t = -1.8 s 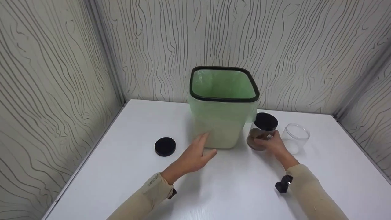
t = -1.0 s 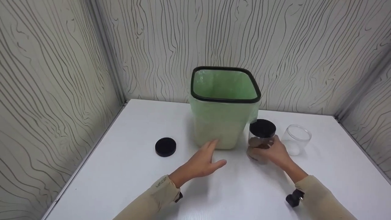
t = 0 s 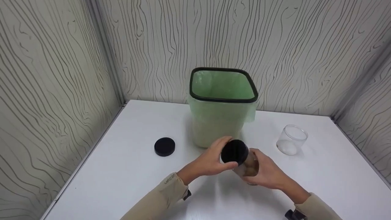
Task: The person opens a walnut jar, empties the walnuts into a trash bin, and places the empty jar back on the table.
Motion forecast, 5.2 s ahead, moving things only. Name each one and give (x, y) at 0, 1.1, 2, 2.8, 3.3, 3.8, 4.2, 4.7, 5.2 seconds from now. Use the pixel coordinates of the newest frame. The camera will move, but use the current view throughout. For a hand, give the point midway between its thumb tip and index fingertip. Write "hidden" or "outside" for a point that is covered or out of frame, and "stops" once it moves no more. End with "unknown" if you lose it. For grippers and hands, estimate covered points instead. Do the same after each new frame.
right hand: (248, 168) (241, 172) (241, 171) (241, 171) (240, 170) (242, 169) stops

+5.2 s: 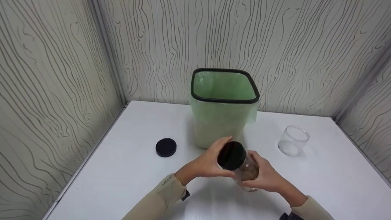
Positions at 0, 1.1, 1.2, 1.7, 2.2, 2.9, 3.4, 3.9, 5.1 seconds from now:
clear plastic jar: (243, 168) (243, 165) (243, 168) (242, 166) (242, 164) (244, 165) (244, 165) (243, 168) (245, 160)
black round lid: (232, 156) (231, 154) (231, 156) (228, 156) (229, 154) (230, 156) (231, 154) (230, 160) (217, 152)
brown walnuts: (249, 172) (247, 170) (248, 173) (247, 172) (246, 169) (249, 169) (250, 168) (249, 173) (249, 164)
left hand: (239, 161) (238, 159) (238, 162) (238, 160) (237, 159) (237, 161) (235, 160) (238, 163) (226, 157)

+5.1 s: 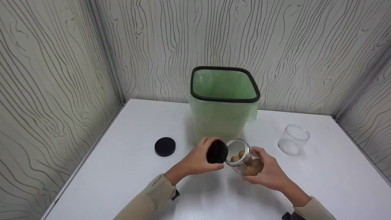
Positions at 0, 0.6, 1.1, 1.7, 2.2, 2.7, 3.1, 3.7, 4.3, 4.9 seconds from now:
clear plastic jar: (245, 159) (244, 159) (246, 158) (247, 157) (246, 157) (246, 156) (246, 157) (246, 157) (248, 154) (250, 149)
black round lid: (217, 152) (207, 153) (200, 155) (192, 158) (187, 159) (186, 161) stops
brown walnuts: (249, 164) (249, 164) (251, 163) (252, 162) (251, 162) (251, 161) (251, 162) (251, 162) (253, 160) (255, 155)
left hand: (226, 157) (214, 158) (207, 159) (200, 163) (195, 165) (195, 166) (195, 167) (195, 167) (199, 154) (194, 111)
right hand: (250, 168) (250, 168) (252, 168) (253, 167) (252, 167) (251, 167) (252, 167) (252, 167) (254, 165) (256, 160)

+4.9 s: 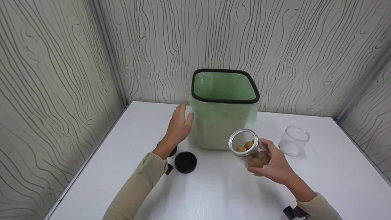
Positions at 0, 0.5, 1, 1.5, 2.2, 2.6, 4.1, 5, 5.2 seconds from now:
clear plastic jar: (250, 150) (250, 144) (253, 136) (260, 123) (274, 100) (273, 98) (270, 86) stops
brown walnuts: (255, 155) (255, 150) (258, 141) (267, 130) (279, 107) (278, 104) (274, 90) (263, 88) (262, 87)
left hand: (195, 112) (198, 94) (202, 91) stops
right hand: (256, 160) (256, 154) (258, 145) (267, 133) (280, 111) (279, 109) (280, 95) (275, 88) (275, 88)

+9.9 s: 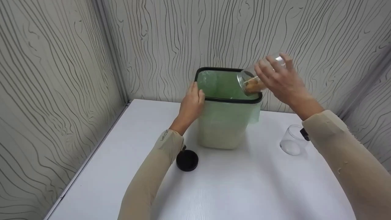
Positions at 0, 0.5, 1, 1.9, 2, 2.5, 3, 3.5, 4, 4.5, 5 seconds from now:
clear plastic jar: (261, 75) (265, 74) (264, 75) (276, 78) (276, 79) (278, 84) (283, 98) (283, 114) (275, 130) (268, 141) (268, 146)
right hand: (270, 77) (272, 77) (272, 78) (283, 82) (283, 85) (285, 94) (288, 107) (285, 120) (278, 135) (272, 146) (272, 151)

